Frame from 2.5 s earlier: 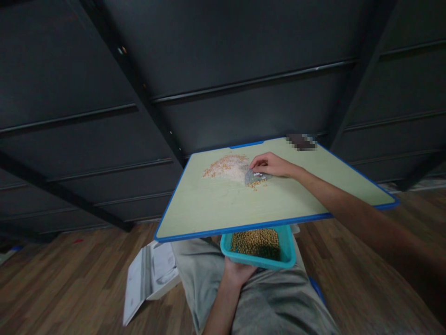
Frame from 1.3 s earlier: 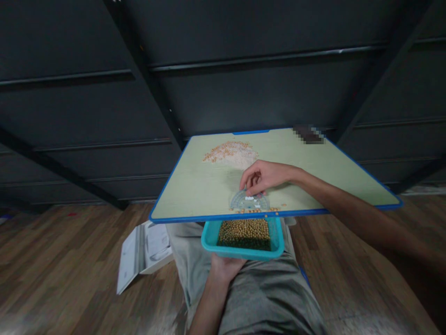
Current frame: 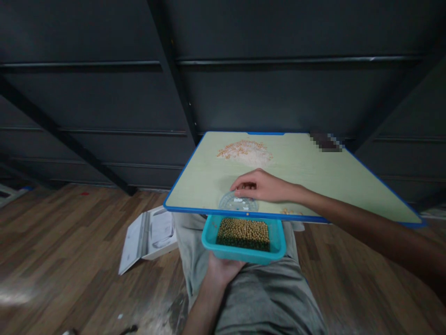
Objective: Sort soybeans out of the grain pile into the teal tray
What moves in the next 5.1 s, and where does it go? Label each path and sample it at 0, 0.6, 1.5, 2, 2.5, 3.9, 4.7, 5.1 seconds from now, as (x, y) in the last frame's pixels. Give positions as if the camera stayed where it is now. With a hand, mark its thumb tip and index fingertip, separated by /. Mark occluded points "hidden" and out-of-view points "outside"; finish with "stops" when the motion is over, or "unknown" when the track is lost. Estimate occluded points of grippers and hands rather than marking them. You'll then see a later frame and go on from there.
teal plastic tray of soybeans: (244, 238) (278, 245) (272, 243) (255, 236) (252, 234) hidden (217, 242) (216, 241)
clear plastic protractor: (238, 202) (291, 195) (257, 159) (269, 147) (282, 148) (254, 138) (220, 144) (216, 154)
left hand: (226, 229)/(236, 218) (258, 229)/(268, 220) (251, 227)/(266, 228) (238, 221)/(246, 219) (234, 220)/(243, 218) unknown
right hand: (235, 195)/(230, 195) (288, 189)/(284, 188) (258, 153)/(254, 154) (274, 141)/(270, 139) (287, 142)/(283, 142) (258, 134)/(253, 131) (223, 141)/(219, 141) (217, 148)/(213, 149)

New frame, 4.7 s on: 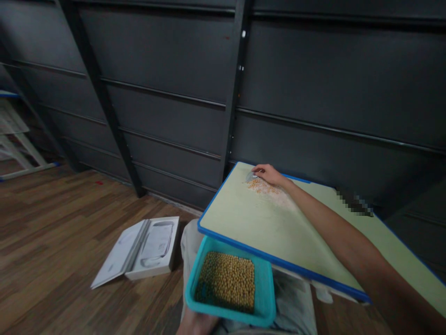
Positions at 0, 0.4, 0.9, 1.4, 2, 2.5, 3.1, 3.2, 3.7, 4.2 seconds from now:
teal plastic tray of soybeans: (231, 283) (229, 281) (212, 274) (197, 266) (202, 262) (215, 266) (224, 269) (224, 268) (229, 270) (222, 267)
clear plastic protractor: (251, 176) (247, 184) (248, 193) (240, 182) (215, 214) (232, 207) (261, 204) (257, 208) (247, 209) (261, 205)
left hand: (206, 271)/(212, 261) (209, 275)/(210, 268) (192, 276)/(196, 268) (177, 272)/(184, 259) (183, 266)/(192, 251) (196, 265)/(208, 254) (204, 266)/(217, 254) (204, 266)/(217, 254) (208, 265)/(221, 256) (201, 266)/(214, 253)
right hand: (254, 174)/(251, 173) (250, 179)/(246, 179) (250, 187)/(247, 188) (241, 176)/(236, 174) (224, 217)/(214, 215) (243, 209)/(232, 205) (272, 206)/(264, 204) (267, 209)/(259, 207) (257, 209)/(247, 205) (270, 208)/(262, 205)

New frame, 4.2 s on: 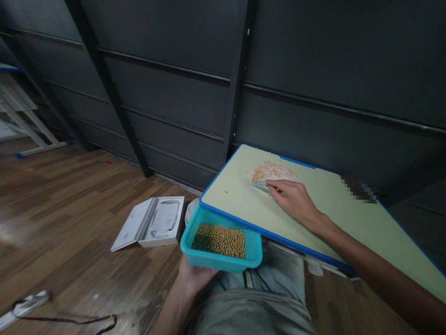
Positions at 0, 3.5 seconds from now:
teal plastic tray of soybeans: (222, 240) (200, 243)
clear plastic protractor: (261, 186) (224, 175)
left hand: (203, 238)/(214, 228) (182, 242)/(188, 229)
right hand: (271, 189)/(263, 186) (233, 177)/(224, 176)

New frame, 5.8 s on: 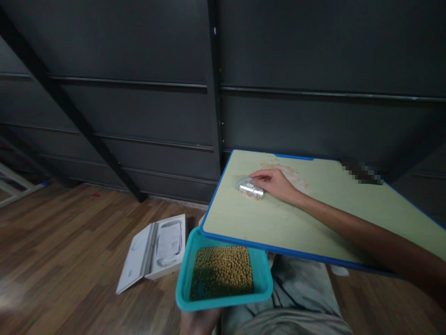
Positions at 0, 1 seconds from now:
clear plastic protractor: (249, 188) (232, 184)
right hand: (252, 182)/(248, 179) (233, 178)/(227, 177)

